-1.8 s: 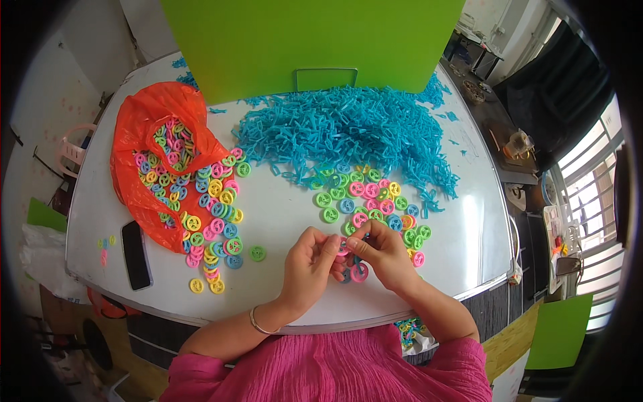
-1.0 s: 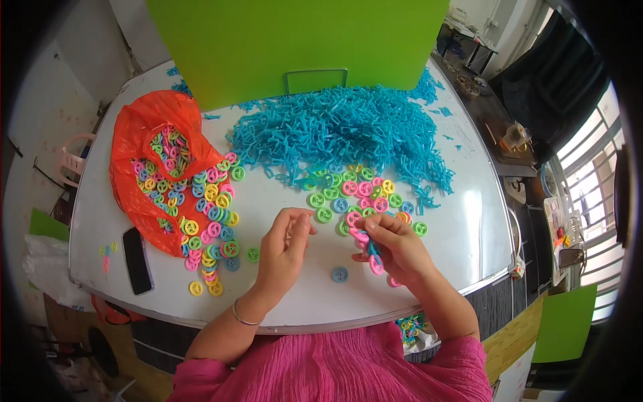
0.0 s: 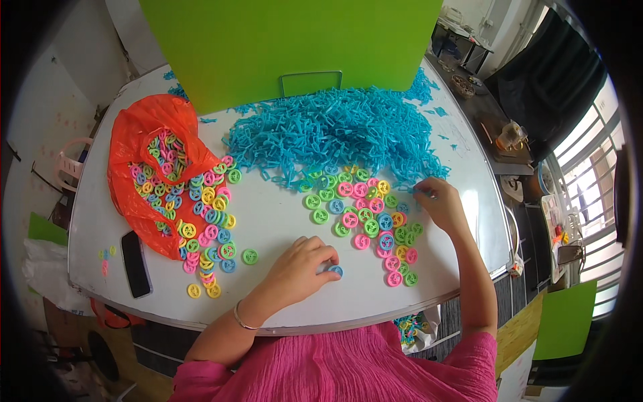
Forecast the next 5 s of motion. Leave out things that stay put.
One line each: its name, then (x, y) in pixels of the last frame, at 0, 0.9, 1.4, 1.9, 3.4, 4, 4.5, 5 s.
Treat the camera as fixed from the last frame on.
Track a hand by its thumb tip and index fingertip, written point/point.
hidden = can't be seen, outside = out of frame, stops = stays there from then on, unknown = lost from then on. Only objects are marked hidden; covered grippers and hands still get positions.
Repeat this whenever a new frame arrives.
blue plastic wheel: (335, 271) (310, 219) (316, 225) (318, 233) (319, 235) (339, 242) (359, 248) (345, 261)
blue plastic wheel: (336, 206) (336, 206) (336, 206) (336, 206) (336, 206) (330, 217) (325, 228) (329, 246)
teal plastic toy bike frame: (419, 190) (331, 224) (330, 230) (330, 239) (326, 246) (340, 207) (357, 221) (346, 242)
left hand: (335, 276)/(332, 262) (306, 221)/(309, 215) (309, 226)/(310, 215) (311, 234)/(312, 223) (310, 230)/(319, 227) (309, 224)/(317, 219) (315, 231)/(324, 233) (318, 239)/(326, 252)
right hand: (417, 197)/(421, 186) (332, 231)/(328, 210) (331, 236)/(328, 228) (329, 245)/(323, 236) (343, 245)/(332, 219) (334, 215)/(347, 199) (341, 233)/(337, 219) (333, 242)/(320, 232)

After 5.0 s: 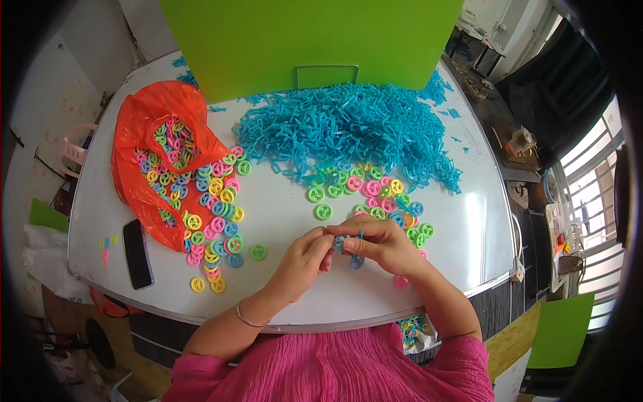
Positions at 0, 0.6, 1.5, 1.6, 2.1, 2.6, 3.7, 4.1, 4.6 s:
blue plastic wheel: (357, 261) (349, 259) (337, 224) (339, 221) (345, 210) hidden hidden hidden hidden
teal plastic toy bike frame: (358, 241) (347, 244) (348, 229) (350, 233) (351, 223) hidden hidden hidden hidden
green plastic wheel: (323, 211) (323, 211) (323, 211) (323, 211) (323, 211) (323, 211) (329, 219) stops
left hand: (329, 237)/(336, 250) (329, 238)/(332, 253) (332, 242)/(325, 245) (334, 242)/(328, 239) (341, 247)/(339, 224) (317, 220)/(318, 200) (324, 221)/(326, 212) (324, 225)/(327, 215) (321, 224)/(323, 219)
right hand: (345, 241)/(331, 230) (346, 238)/(340, 222) (350, 240)/(350, 223) (349, 240)/(349, 222) (361, 245)/(361, 229) (449, 336)/(441, 324) (349, 227)/(341, 211) (345, 237)/(341, 222) (345, 235)/(339, 223)

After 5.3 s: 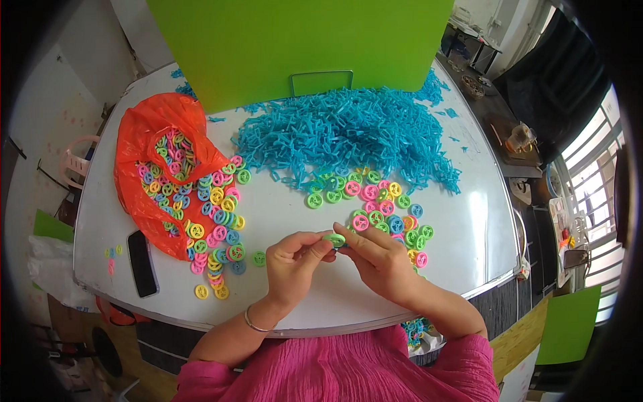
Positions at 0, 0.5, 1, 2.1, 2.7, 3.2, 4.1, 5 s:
green plastic wheel: (335, 239) (336, 239) (338, 240) (327, 230) (347, 248) hidden hidden (364, 256)
green plastic wheel: (314, 200) (314, 200) (314, 200) (314, 200) (314, 200) (317, 222) (339, 249) (340, 237)
teal plastic toy bike frame: (344, 246) (343, 246) (347, 246) (344, 251) (348, 266) (337, 268) (352, 240) (359, 237)
left hand: (325, 241)/(329, 234) (326, 243)/(329, 238) (328, 245)/(332, 242) (327, 239)/(332, 230) (310, 205)/(309, 195) (313, 227)/(311, 215) (327, 234)/(335, 255) (324, 231)/(327, 265)
right hand: (347, 251)/(338, 225) (347, 249)/(339, 226) (347, 252)/(341, 224) (360, 272)/(350, 237) (364, 256)/(355, 244) (351, 275)/(344, 264) (347, 244)/(338, 240) (353, 232)/(346, 235)

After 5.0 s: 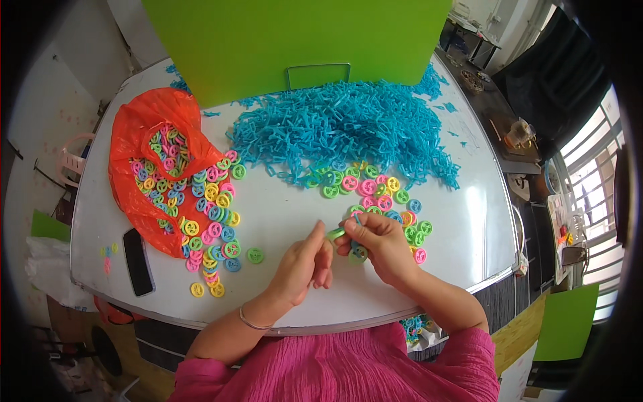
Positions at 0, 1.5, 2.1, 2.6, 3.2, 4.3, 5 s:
pile of teal plastic frames: (342, 127) (341, 138) stops
heap of multicolored plastic wheels: (200, 199) (200, 199) (200, 199) (200, 199) (200, 199) (201, 199) (225, 218)
left hand: (319, 227)/(322, 261) (323, 238)/(316, 216) (320, 228)/(320, 218) (324, 246)/(321, 227) (194, 187)/(182, 172) (177, 135)/(173, 132) (178, 192)/(180, 191)
right hand: (348, 228)/(341, 231) (321, 204)/(304, 183) (375, 227)/(368, 219) (352, 243)/(341, 223) (378, 216)/(369, 197) (379, 213)/(374, 193) (383, 211)/(381, 193)

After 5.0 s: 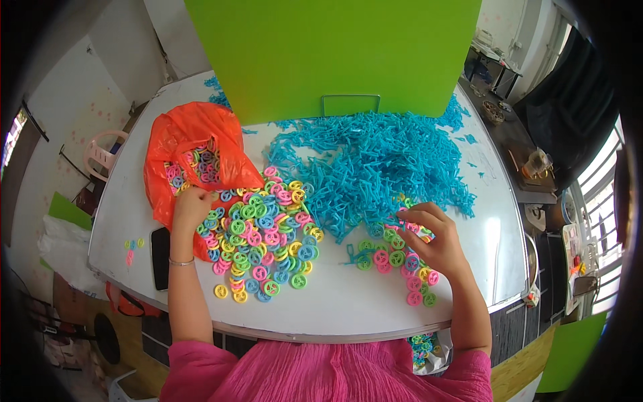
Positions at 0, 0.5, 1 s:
left hand: (210, 199)/(211, 199) (216, 146)/(210, 138) (253, 186)/(251, 183)

